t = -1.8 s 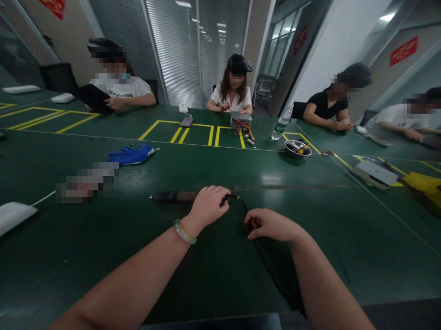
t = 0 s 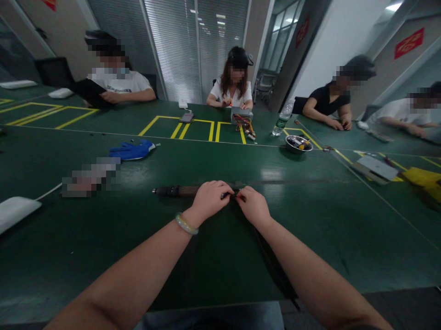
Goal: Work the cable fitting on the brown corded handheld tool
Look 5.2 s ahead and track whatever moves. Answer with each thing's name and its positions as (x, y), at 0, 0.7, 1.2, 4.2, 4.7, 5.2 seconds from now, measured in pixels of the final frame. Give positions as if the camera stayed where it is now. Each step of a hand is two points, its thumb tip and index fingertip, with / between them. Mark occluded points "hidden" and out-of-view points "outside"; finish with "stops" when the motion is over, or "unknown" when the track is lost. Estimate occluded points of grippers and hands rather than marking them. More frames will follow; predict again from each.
brown corded handheld tool: (194, 191) (194, 191) (194, 191) hidden (247, 202) (193, 197)
left hand: (229, 196)/(233, 194) (230, 197)/(234, 193) (229, 196)/(232, 194) (236, 221)/(242, 220) (240, 215)/(250, 211) (227, 196)/(229, 186)

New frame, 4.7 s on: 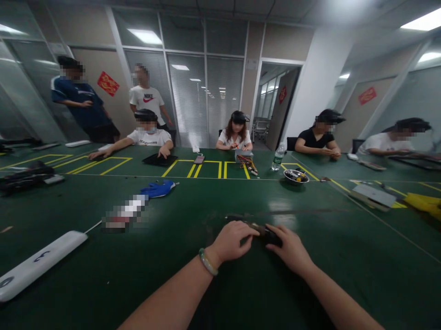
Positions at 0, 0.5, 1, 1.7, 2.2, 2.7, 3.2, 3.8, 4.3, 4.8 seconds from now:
brown corded handheld tool: (256, 229) (210, 227) (213, 227) (208, 226) (209, 227) (209, 230) (208, 235) (211, 231) stops
left hand: (252, 240)/(260, 236) (239, 224)/(240, 216) (244, 238)/(248, 229) (237, 234)/(238, 228) (240, 232)/(241, 229) (243, 233)/(242, 230) (243, 245)/(245, 233) (242, 242)/(242, 228) (244, 235)/(247, 231) (242, 235)/(247, 232)
right hand: (270, 244)/(266, 226) (237, 234)/(242, 217) (268, 248)/(268, 252) (242, 221)/(239, 233) (242, 231)/(244, 239) (256, 246)/(249, 244) (258, 250)/(251, 250) (255, 252)/(251, 252) (253, 239)/(255, 239) (252, 237)/(252, 238)

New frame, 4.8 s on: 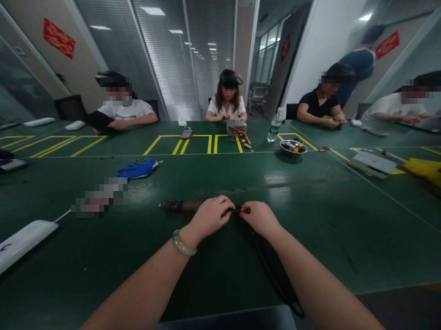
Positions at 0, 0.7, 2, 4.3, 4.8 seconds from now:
brown corded handheld tool: (197, 207) (196, 207) (302, 203) hidden (300, 217)
left hand: (230, 212)/(235, 209) (230, 212)/(235, 209) (231, 223)/(236, 226) (232, 227)/(238, 229) (236, 225)/(245, 224)
right hand: (242, 213)/(241, 214) (241, 211)/(239, 207) (346, 228)/(345, 230) unknown

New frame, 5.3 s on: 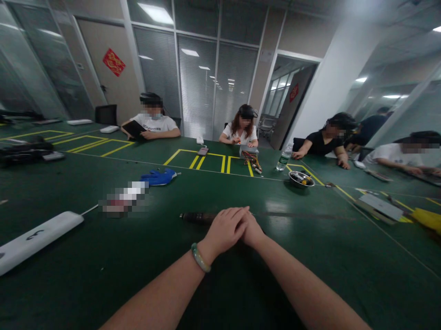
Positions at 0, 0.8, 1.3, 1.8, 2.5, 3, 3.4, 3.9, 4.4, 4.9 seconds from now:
left hand: (246, 224)/(251, 209) (244, 225)/(246, 215) (243, 227)/(246, 224) stops
right hand: (236, 224)/(229, 217) (269, 263)/(262, 250) (266, 233)/(272, 241) (255, 247)/(255, 240) (250, 232)/(249, 231) (249, 237)/(249, 232) (251, 236)/(251, 233) (255, 239)/(254, 237) (254, 245)/(254, 241) (253, 235)/(254, 239)

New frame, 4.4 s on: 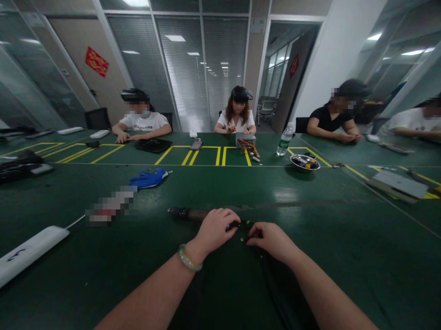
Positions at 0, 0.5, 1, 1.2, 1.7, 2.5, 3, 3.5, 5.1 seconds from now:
left hand: (235, 228)/(240, 223) (234, 228)/(240, 222) (233, 227)/(240, 222) (235, 229)/(240, 224) (236, 230)/(241, 225) (236, 230)/(241, 227) (236, 230)/(241, 225) (237, 229)/(241, 226) (238, 237)/(246, 236)
right hand: (250, 243)/(250, 239) (248, 233)/(249, 237) (252, 228)/(252, 230) (251, 229)/(251, 231) (249, 230)/(250, 232) stops

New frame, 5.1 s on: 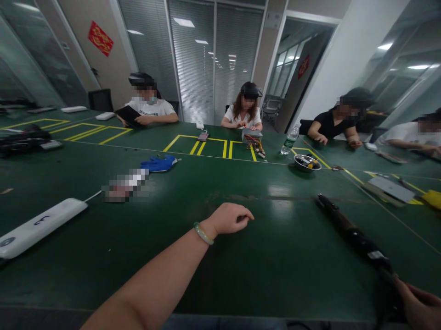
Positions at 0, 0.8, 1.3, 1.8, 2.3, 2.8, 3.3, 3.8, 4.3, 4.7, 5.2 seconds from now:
brown corded handheld tool: hidden hidden (342, 223) (258, 204) (214, 199) (215, 199) (213, 201) (210, 202) (210, 202) (211, 205) (209, 206)
left hand: (248, 220)/(255, 220) (248, 221)/(255, 221) (248, 219)/(255, 218) (247, 211)/(254, 210) (235, 195)/(239, 189) (246, 212)/(250, 200) (244, 210)/(247, 199) (241, 208)/(244, 203) (241, 207)/(242, 203) (241, 211)/(243, 207) (241, 214)/(244, 210)

